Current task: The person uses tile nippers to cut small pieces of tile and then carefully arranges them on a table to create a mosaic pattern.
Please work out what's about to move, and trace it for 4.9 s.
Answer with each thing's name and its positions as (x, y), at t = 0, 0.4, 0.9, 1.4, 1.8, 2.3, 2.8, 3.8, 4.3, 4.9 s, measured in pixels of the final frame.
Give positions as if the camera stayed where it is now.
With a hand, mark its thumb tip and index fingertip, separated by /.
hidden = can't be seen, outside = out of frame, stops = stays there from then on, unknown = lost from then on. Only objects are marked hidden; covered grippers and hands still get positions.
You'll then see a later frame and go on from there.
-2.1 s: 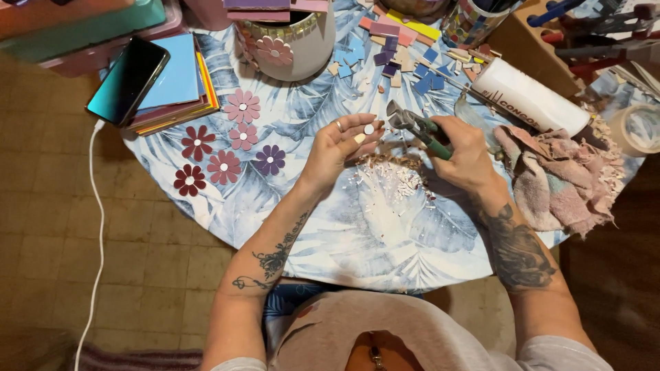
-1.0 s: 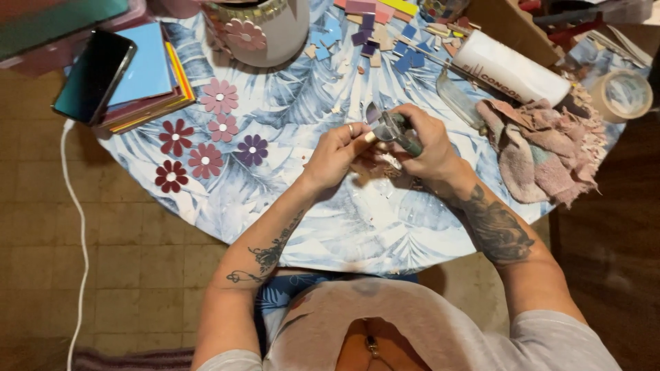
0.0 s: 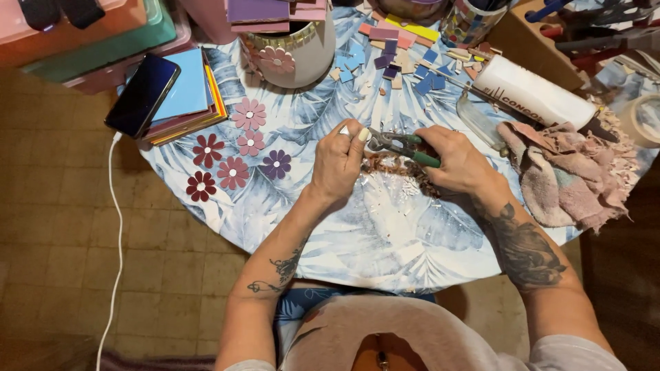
green-handled tile nippers: (398, 144) (399, 144) (400, 145) (400, 145) (399, 146) (402, 147) (428, 115) (444, 125) stops
small round white tile piece: hidden hidden hidden hidden hidden hidden (366, 135) (326, 130) (199, 190) (179, 190)
left hand: (362, 132)/(363, 152) (358, 132)/(360, 153) (361, 134)/(362, 151) (359, 135)/(363, 153) (358, 134)/(362, 154) (360, 135)/(364, 153) (361, 130)/(371, 122) (308, 131)/(334, 116) (184, 211)/(190, 182) (154, 218)/(143, 198)
right hand: (425, 162)/(413, 137) (422, 161)/(411, 140) (421, 162)/(411, 142) (422, 163)/(411, 142) (424, 162)/(411, 141) (422, 161)/(414, 146) (427, 143)/(450, 114) (329, 135)/(330, 129) (201, 192)/(204, 183) (179, 191)/(181, 183)

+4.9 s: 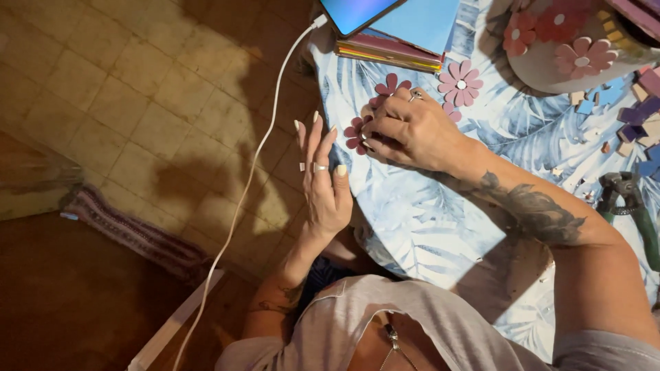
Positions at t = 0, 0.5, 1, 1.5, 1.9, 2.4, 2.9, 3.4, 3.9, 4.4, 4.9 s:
left hand: (342, 164)/(335, 129) (347, 161)/(339, 125) (355, 160)/(338, 122) (360, 163)/(341, 121) (367, 166)/(341, 122) (380, 183)/(345, 133) (381, 182)/(344, 134) (382, 181)/(345, 132) (372, 208)/(347, 162) (393, 210)/(383, 184) (364, 164)/(362, 158)
right hand: (366, 138)/(370, 129) (366, 139)/(368, 126) (376, 138)/(374, 129) (377, 138)/(373, 127) (376, 145)/(369, 135) (385, 163)/(381, 153) (377, 161)/(372, 134) (374, 156)/(369, 133) (412, 179)/(404, 152) (495, 273)/(505, 258) (508, 271)/(514, 260)

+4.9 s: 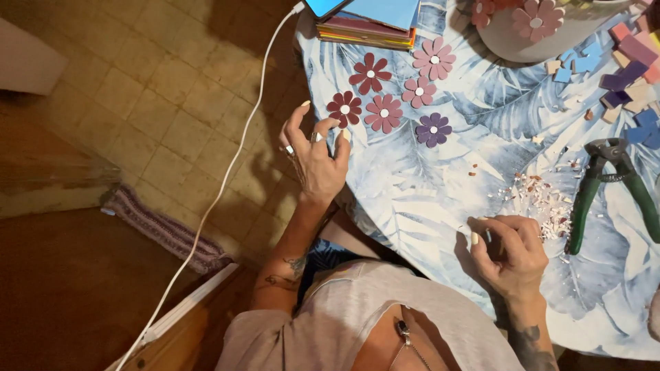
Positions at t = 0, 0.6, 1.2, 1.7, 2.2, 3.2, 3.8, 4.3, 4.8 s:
green-handled tile nippers: (612, 178) (612, 178) (612, 178) (609, 178) outside (533, 147) (512, 135) (465, 142) (379, 211)
pink rag: (655, 314) (655, 314) (655, 314) (655, 314) (655, 314) outside (460, 213) (502, 236) (517, 234)
pile of tile chips: (541, 201) (541, 201) (541, 201) (541, 201) (541, 201) (541, 201) (541, 201) (569, 244) hidden
left hand: (338, 131)/(334, 124) (338, 129)/(332, 119) (451, 245)/(456, 239) (491, 260)/(501, 253) (651, 273)/(634, 216) (613, 188)/outside (578, 185)/(631, 150) (514, 184)/(566, 147) (394, 236)/(432, 221)
right hand: (480, 233)/(485, 222) (474, 230)/(478, 219) (431, 264)/(426, 235) (587, 201)/(607, 214) (650, 250)/(650, 261) outside (482, 220)/(474, 196) (511, 217)/(541, 187) (455, 169)/(452, 151)

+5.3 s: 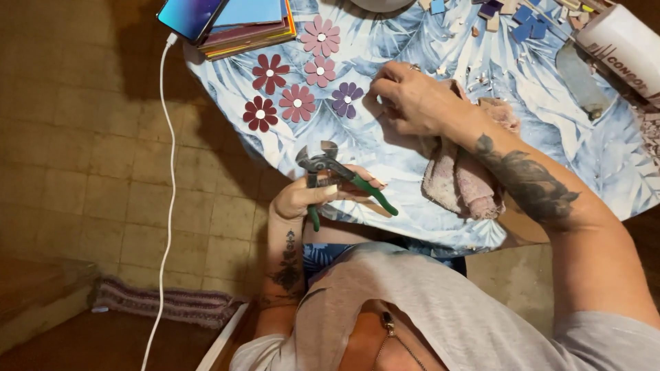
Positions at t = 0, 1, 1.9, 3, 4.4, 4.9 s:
green-handled tile nippers: (335, 179) (337, 167) (337, 166) (351, 171) (355, 169) (358, 169)
pink rag: (466, 160) (466, 160) (466, 160) (414, 134) (432, 121) (443, 107)
pile of tile chips: hidden hidden hidden (502, 128) (508, 126) (515, 115)
left hand: (337, 190)/(369, 178) (339, 180)/(373, 169) (343, 174)/(375, 166) (355, 179)/(387, 169) stops
right hand: (390, 117)/(379, 98) (372, 107)/(380, 92) (362, 114)/(372, 100) (403, 102)/(400, 72) (442, 79)/(466, 59) (448, 65)/(467, 40)

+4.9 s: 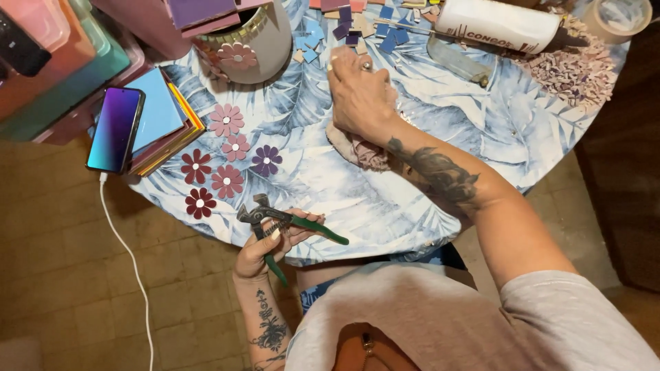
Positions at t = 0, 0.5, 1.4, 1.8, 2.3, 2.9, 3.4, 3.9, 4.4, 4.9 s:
pink rag: (361, 126) (392, 131) (400, 139) (404, 133) (384, 187) (429, 137) (449, 149) (531, 114) (543, 102) (452, 181)
pile of tile chips: (404, 117) hidden hidden hidden (429, 143) hidden hidden hidden hidden hidden
right hand: (336, 98)/(343, 71) (372, 102)/(380, 69) (393, 101)/(410, 81) (400, 92)/(420, 76) (375, 188)/(357, 153) (392, 123)/(407, 79) (435, 117)/(462, 95) (508, 116)/(494, 92) (508, 120)/(486, 97) (425, 202)/(413, 186)

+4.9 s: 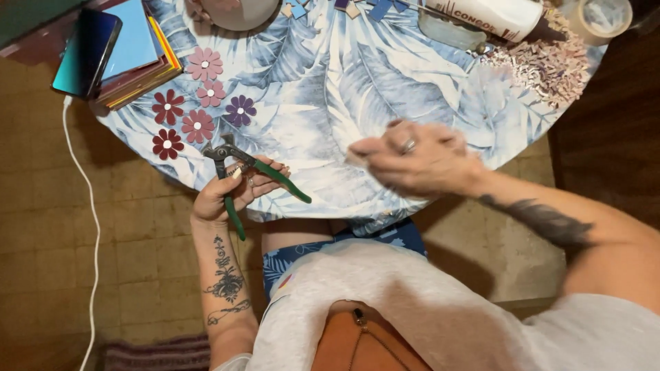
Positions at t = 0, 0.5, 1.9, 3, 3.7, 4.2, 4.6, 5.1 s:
green-handled tile nippers: (240, 169) (246, 168) (315, 105) (378, 80) (423, 84) (360, 116) (365, 90) (375, 52)
pink rag: (418, 155) (518, 78) (509, 86) stops
left hand: (240, 175)/(271, 160) (243, 171)/(276, 159) (361, 116)/(339, 92) (395, 143)/(363, 87) (369, 191)/(381, 162) (359, 148)/(363, 141) (362, 145)/(375, 137) (372, 155)/(393, 144)
right hand: (383, 161)/(374, 146) (480, 91)/(464, 78) (293, 134)/(299, 79) (353, 70)/(360, 63) (430, 99)/(417, 90) (364, 96)/(360, 99) (344, 100)/(339, 115) (369, 91)/(345, 96)

